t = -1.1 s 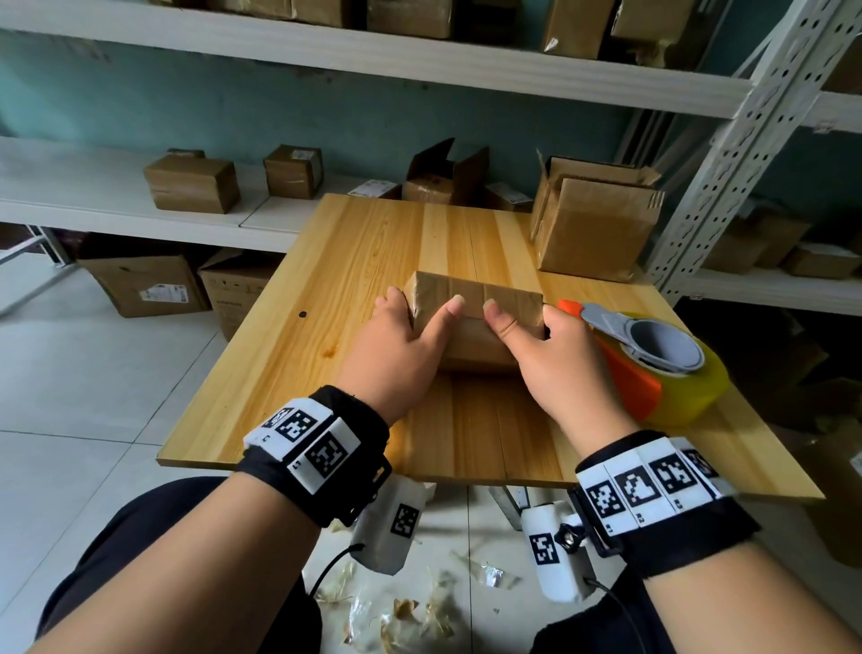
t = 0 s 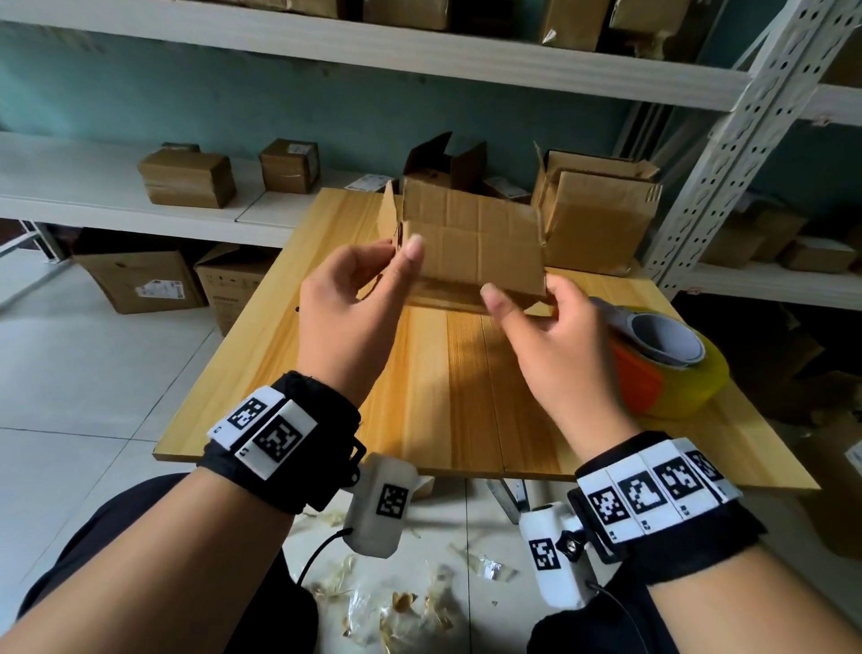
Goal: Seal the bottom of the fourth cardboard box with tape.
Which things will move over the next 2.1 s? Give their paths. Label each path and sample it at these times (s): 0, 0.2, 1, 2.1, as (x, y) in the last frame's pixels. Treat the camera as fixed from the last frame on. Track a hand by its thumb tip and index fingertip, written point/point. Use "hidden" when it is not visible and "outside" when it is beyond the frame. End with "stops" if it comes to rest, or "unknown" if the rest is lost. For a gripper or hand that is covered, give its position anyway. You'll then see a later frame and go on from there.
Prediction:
small brown cardboard box: (470, 248) (470, 266) (457, 317) (504, 252)
left hand: (420, 245)/(403, 253) (379, 220)/(396, 247) (349, 234)/(358, 255) (416, 175)/(446, 204)
right hand: (493, 284)/(522, 272) (556, 246)/(541, 274) (574, 245)/(563, 253) (614, 202)/(599, 214)

